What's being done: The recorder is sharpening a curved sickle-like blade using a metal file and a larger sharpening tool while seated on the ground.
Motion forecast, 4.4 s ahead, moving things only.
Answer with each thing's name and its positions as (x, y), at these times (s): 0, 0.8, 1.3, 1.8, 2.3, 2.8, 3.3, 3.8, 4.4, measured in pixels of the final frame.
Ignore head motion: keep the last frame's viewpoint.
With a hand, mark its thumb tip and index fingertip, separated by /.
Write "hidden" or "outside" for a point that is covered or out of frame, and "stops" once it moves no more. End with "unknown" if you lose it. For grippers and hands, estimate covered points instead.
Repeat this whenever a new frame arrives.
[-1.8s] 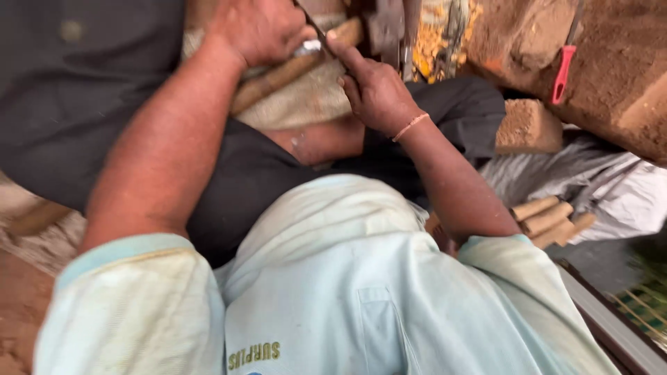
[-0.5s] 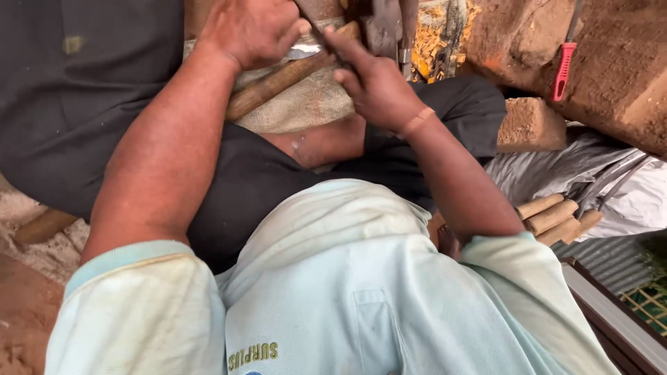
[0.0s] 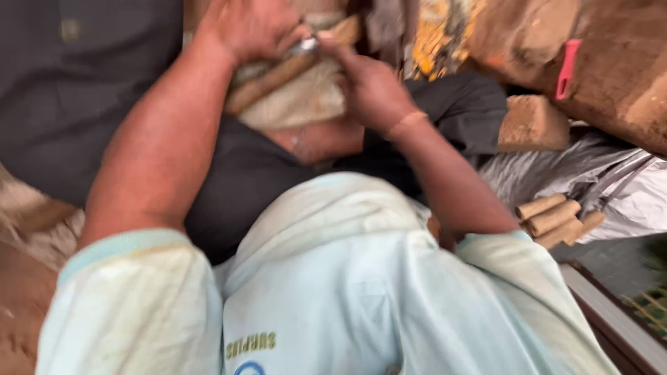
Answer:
metal file with wooden handle: (327, 48) (405, 61) (445, 78) (428, 73) (396, 45) (404, 46) (369, 46) (371, 59) (393, 41)
bright-edged sickle with wooden handle: (303, 46) (253, 24) outside (299, 68) (298, 68) (286, 64) (284, 59) (290, 63) (298, 71)
left hand: (310, 37)/(286, 33) outside (336, 20)/outside (279, 162)/(277, 123) (287, 163)/(285, 125) (286, 163)/(281, 126) (285, 163)/(279, 125) (286, 164)/(282, 125) (288, 167)/(286, 129)
right hand: (342, 87)/(330, 43) (412, 88)/(402, 67) (448, 76)/(429, 72) (428, 77)/(439, 47) (401, 45)/(409, 9) (410, 38)/(424, 2) (373, 52)/(388, 16) (378, 67)/(389, 26) (394, 40)/(406, 7)

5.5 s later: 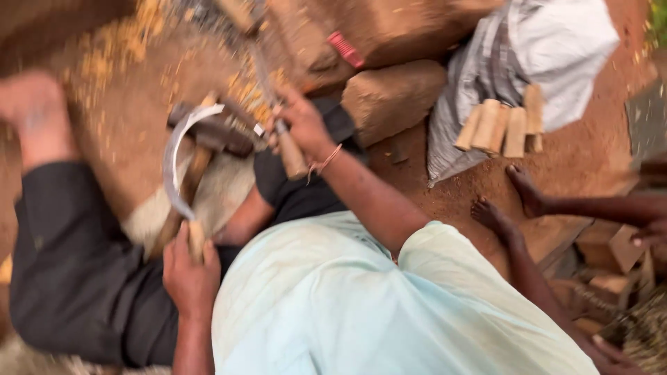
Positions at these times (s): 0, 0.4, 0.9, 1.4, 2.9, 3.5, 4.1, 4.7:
metal file with wooden handle: (275, 112) (307, 88) (238, 112) (225, 122) (217, 96) (202, 148) (213, 110) (219, 141)
bright-edged sickle with wooden handle: (172, 161) (167, 160) (155, 171) (148, 175) (145, 181) stops
left hand: (209, 244)/(186, 224) (204, 244)/(178, 225) (201, 233)/(174, 214) (199, 237)/(169, 218) stops
right hand: (275, 110)/(270, 91) (304, 82)/(294, 50) (246, 112)/(231, 85) (232, 120)/(212, 93) (230, 102)/(216, 91) (227, 139)/(206, 118) (252, 133)/(224, 119) (231, 147)/(213, 129)

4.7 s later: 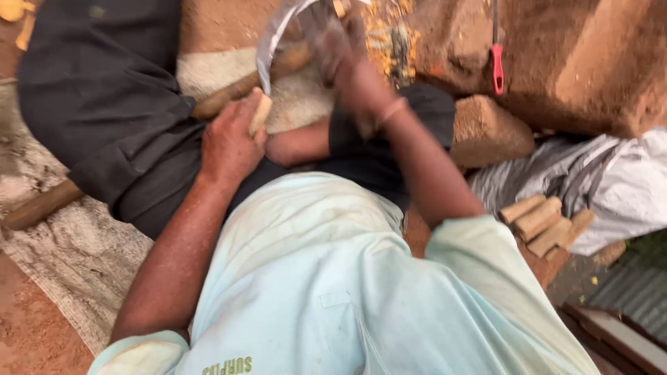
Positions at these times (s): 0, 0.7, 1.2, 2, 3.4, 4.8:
metal file with wooden handle: (339, 60) (364, 14) (286, 89) (307, 83) (305, 72) (305, 72)
bright-edged sickle with wooden handle: (266, 47) (292, 46) (284, 43) hidden (331, 20) (368, 74)
left hand: (264, 128)/(259, 89) (211, 69)/(225, 69) (205, 76)/(220, 71) unknown
right hand: (339, 74)/(335, 45) (361, 27)/outside (298, 113)/(285, 75) (313, 93)/(316, 62) (345, 125)/(356, 77) (459, 190)/(484, 155)

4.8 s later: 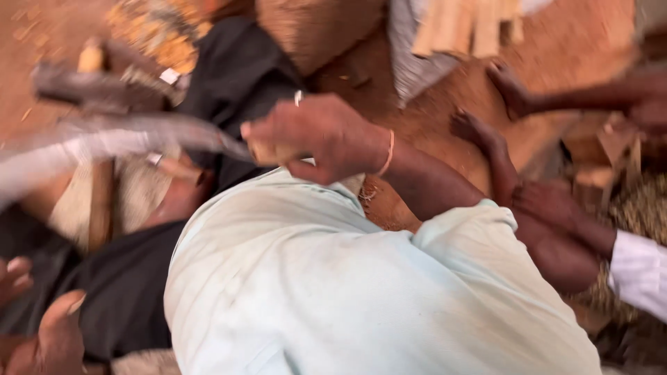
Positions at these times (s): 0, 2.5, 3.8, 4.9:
bright-edged sickle with wooden handle: (146, 135) outside stops
left hand: (84, 294)/(33, 279) (182, 220)/(154, 188) (165, 247)/(129, 236) (171, 304)/(148, 309)
right hand: (290, 159)/(252, 131) outside (162, 122)/(144, 109) (363, 7)/outside

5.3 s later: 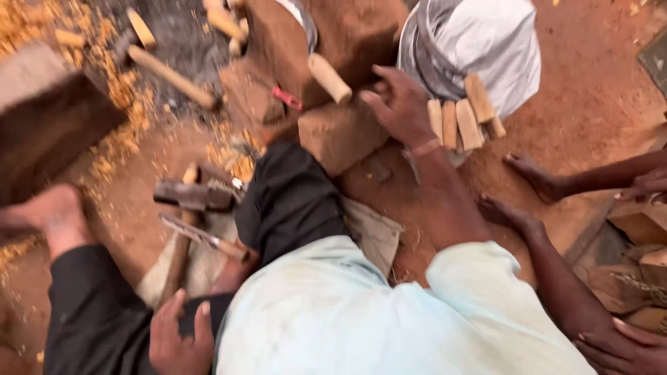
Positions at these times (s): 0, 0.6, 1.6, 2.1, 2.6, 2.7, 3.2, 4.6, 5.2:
bright-edged sickle with wooden handle: (308, 29) (210, 28) outside outside outside outside outside hidden hidden
dark sickle with wooden handle: (443, 54) (443, 54) hidden hidden hidden hidden hidden hidden (496, 39)
left hand: (205, 304)/(181, 297) (190, 283)/(161, 263) outside outside outside outside outside unknown
right hand: (364, 96)/(376, 70) (275, 124)/(274, 93) (190, 110)/(193, 107) (183, 128)/(179, 118) (187, 108)/(183, 102) (185, 105)/(187, 105) (179, 118)/(187, 124) (340, 143)/(336, 125) (517, 72)/(534, 57)

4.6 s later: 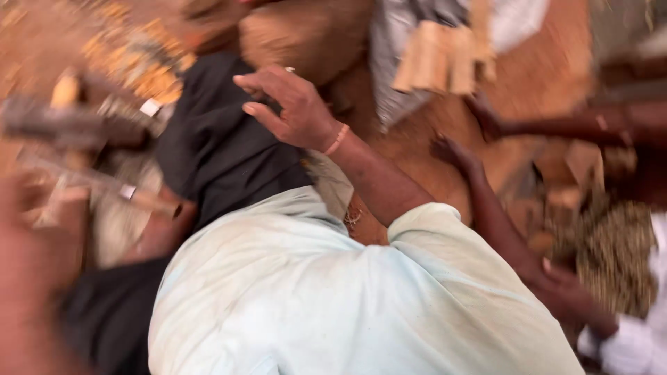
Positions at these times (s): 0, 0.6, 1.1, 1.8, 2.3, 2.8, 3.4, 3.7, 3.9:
dark sickle with wooden handle: hidden outside outside (64, 216) (87, 271) (104, 301) (92, 302) (87, 309) (30, 301)
right hand: (247, 108)/(239, 83) (445, 27)/(461, 11) (348, 103)/(357, 55) (221, 241)/(185, 238) (248, 265)/(204, 240) (286, 222)/(239, 235) (281, 232)/(234, 236) (281, 236)/(232, 242) (243, 245)/(194, 249)

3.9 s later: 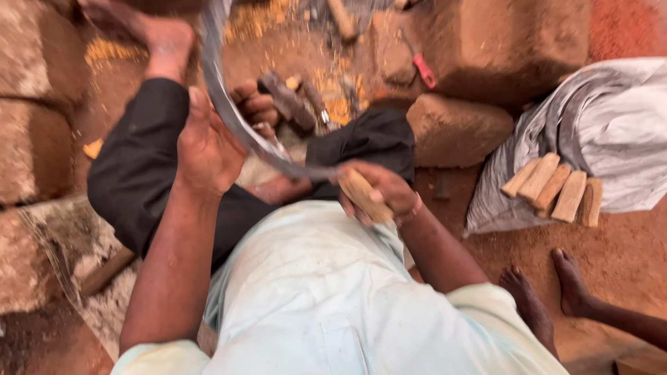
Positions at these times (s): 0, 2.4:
metal file with wooden handle: (273, 148) (281, 101)
dark sickle with wooden handle: (250, 138) (307, 96)
left hand: (191, 94)/(253, 89) (271, 99)/(276, 104)
right hand: (375, 194)/(336, 178) (310, 117)/(288, 98)

